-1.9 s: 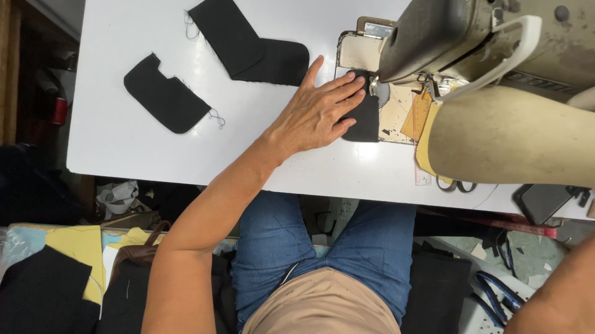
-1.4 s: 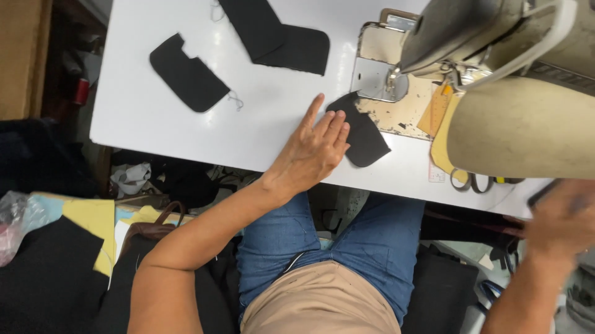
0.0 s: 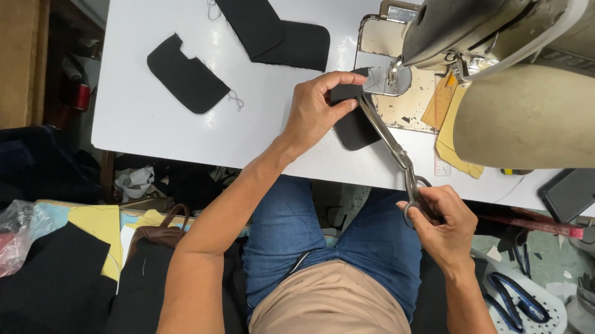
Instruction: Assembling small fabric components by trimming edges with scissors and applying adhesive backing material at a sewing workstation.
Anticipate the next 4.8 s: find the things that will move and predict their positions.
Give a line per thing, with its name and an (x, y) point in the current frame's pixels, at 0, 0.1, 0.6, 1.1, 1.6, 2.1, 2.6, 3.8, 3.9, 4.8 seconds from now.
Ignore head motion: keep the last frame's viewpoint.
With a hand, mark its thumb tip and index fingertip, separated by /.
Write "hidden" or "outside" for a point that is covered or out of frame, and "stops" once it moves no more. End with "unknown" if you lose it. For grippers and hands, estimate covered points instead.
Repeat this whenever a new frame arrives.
black notched fabric piece: (353, 116) (353, 114) (354, 110) (355, 108) (355, 110) (363, 105) (361, 108) (361, 127) (354, 135) (324, 150)
large metal tailor's scissors: (398, 154) (396, 152) (394, 146) (398, 145) (393, 145) (421, 165) (407, 162) (424, 160) (411, 171) (390, 181)
left hand: (356, 107)/(362, 82) (355, 105)/(361, 80) (353, 99)/(357, 74) (348, 96)/(350, 64) (353, 98)/(352, 67) (358, 101)/(359, 115) (365, 101)/(359, 119) (363, 99)/(363, 94) (357, 99)/(357, 102) (334, 117)/(341, 102)
right hand: (401, 201)/(416, 192) (399, 200)/(414, 191) (395, 192)/(409, 182) (399, 190)/(410, 181) (396, 194)/(408, 183) (422, 219)/(435, 211) (404, 210)/(418, 197) (420, 210)/(431, 202) (411, 219)/(422, 209) (390, 223)/(405, 212)

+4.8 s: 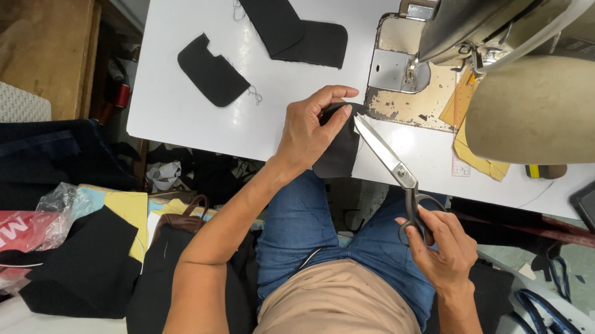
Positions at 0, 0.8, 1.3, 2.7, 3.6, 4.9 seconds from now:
black notched fabric piece: (338, 144) (315, 107) (353, 139) (353, 139) (355, 149) (353, 142)
large metal tailor's scissors: (403, 175) (426, 168) (484, 173) (510, 154) stops
left hand: (347, 109)/(355, 94) (322, 82)/(327, 74) (314, 137)/(337, 130) (349, 180)/(336, 146) (361, 185)/(356, 136) (393, 192)/(381, 143)
right hand: (403, 219)/(418, 209) (423, 209)/(436, 203) (480, 174)/(490, 169) (383, 181)/(398, 145) (338, 197)/(368, 144) (431, 143)/(452, 126)

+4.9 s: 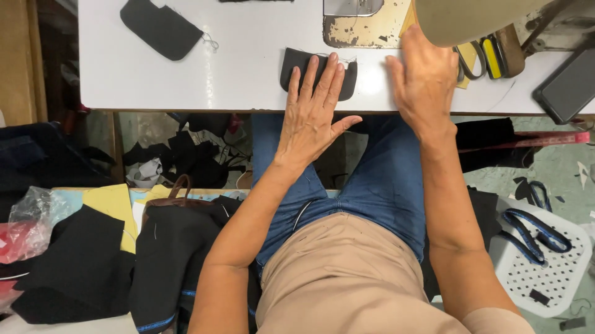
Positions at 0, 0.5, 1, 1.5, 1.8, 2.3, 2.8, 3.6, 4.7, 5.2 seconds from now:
tan rounded cardboard template: (410, 19) (410, 19) (395, 8) outside (391, 5) (392, 19) (339, 69) (310, 50) stops
long yellow sheet: (464, 67) (464, 67) (464, 67) (464, 67) (464, 67) (464, 67) (464, 67) (464, 67) (486, 42) (550, 21)
left hand: (363, 116)/(342, 64) (357, 113)/(340, 63) (357, 107)/(344, 57) (356, 106)/(342, 57) (361, 116)/(343, 65) (366, 113)/(346, 51) (306, 67)/(306, 29) (287, 37)/(298, 27) (292, 40)/(302, 31) (288, 43)/(299, 33)
right hand: (390, 55)/(407, 31) (373, 38)/(383, 38) (444, 16)/(453, 17) (462, 66)/(477, 60) (440, 12)/outside (407, 22)/outside (369, 81)/(371, 59) (438, 31)/(446, 34) (431, 56)/(441, 53) (501, 15)/(489, 42)

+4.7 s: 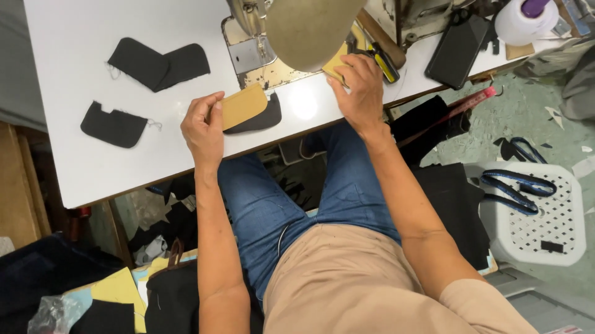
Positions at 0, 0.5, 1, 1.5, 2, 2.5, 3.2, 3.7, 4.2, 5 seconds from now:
large metal tailor's scissors: (351, 45) (351, 45) (351, 45) (351, 45) (351, 45) (351, 45) (359, 20) (365, 26) (354, 36) (351, 62)
tan rounded cardboard template: (238, 108) (236, 107) (236, 104) (233, 105) (225, 103) stops
long yellow sheet: (342, 58) (357, 36) (340, 53) (340, 53) (340, 53) (340, 53) (338, 54) (340, 76) (314, 129) (345, 154)
left hand: (215, 102)/(221, 93) (213, 105)/(219, 95) (213, 101)/(220, 93) (212, 102)/(219, 93) (201, 109)/(201, 92) (267, 92)/(274, 74) (323, 63)/(300, 45) (312, 117)/(301, 84) (276, 172)/(277, 133) (317, 208)/(318, 177)
right hand: (331, 75)/(337, 71) (362, 31)/(364, 52) (304, 77)/(306, 81) (359, 46)/(354, 36) (352, 52)/(353, 39) (340, 50)/(345, 52) (359, 37)/(368, 34) (359, 33)/(364, 23) (346, 31)/(362, 27) (357, 147)/(356, 135)

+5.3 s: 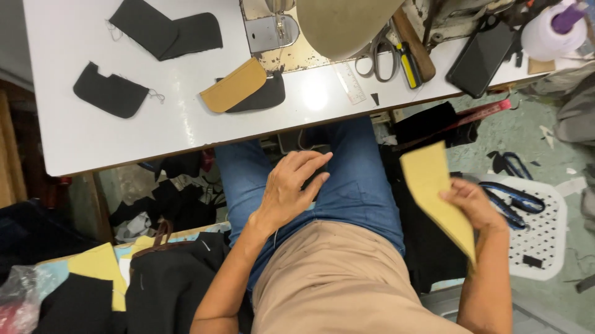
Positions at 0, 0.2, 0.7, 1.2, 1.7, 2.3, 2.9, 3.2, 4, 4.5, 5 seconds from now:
tan rounded cardboard template: (234, 85) (234, 85) (234, 85) (234, 85) (234, 85) (239, 75) (257, 84) (259, 94) (260, 97) stops
long yellow sheet: (439, 199) (413, 228) (317, 173) stops
small white tailor's chalk: hidden hidden hidden hidden outside (284, 29) (322, 92) (314, 93) (304, 97) (301, 92) (296, 89)
left hand: (326, 175)/(332, 156) (309, 141)/(318, 133) (210, 20)/(212, 13) (178, 14)/(198, 14) (185, 10)/(197, 10) (214, 65)/(210, 48) (246, 102)/(229, 64) (250, 109)/(237, 70) (239, 109)/(237, 81) (222, 106)/(234, 81) (222, 106)/(236, 79)
right hand: (433, 195)/(433, 185) (418, 220)/(419, 216) (373, 87)/(377, 84) outside outside outside (302, 82)/(298, 77) (291, 84)/(285, 74) (279, 87)/(276, 84) (273, 95)/(278, 88) (269, 96)/(275, 79)

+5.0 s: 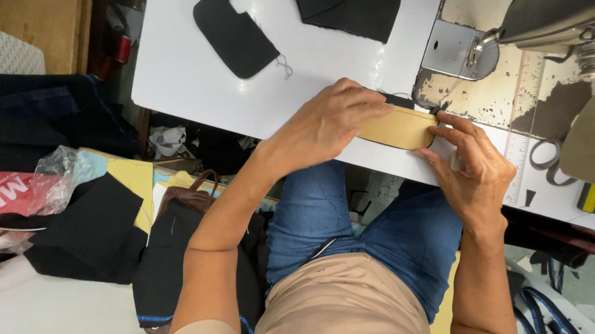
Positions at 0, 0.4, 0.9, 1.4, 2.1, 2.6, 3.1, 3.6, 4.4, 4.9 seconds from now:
black notched fabric piece: (396, 121) (393, 119) (379, 108) stops
tan rounded cardboard template: (393, 126) (390, 125) (370, 107) stops
small white tailor's chalk: (456, 161) (452, 167) (440, 163) (428, 159) (430, 156) (429, 158) (429, 158) (425, 159) stops
left hand: (351, 124)/(388, 107) (360, 126)/(376, 121) (371, 144)/(377, 100) (363, 131)/(378, 100) (365, 138)/(376, 97) (366, 137)/(374, 98) (367, 140)/(377, 97) (364, 106)/(372, 91) (368, 96)/(382, 66) (367, 94)/(377, 63)
right hand: (414, 145)/(435, 130) (410, 152)/(427, 136) (394, 167)/(402, 148) (387, 148)/(391, 128) (390, 144)/(394, 123) (390, 146)/(391, 123) (393, 146)/(392, 123) (395, 143)/(387, 129) (391, 142)/(388, 125) (390, 142)/(387, 124)

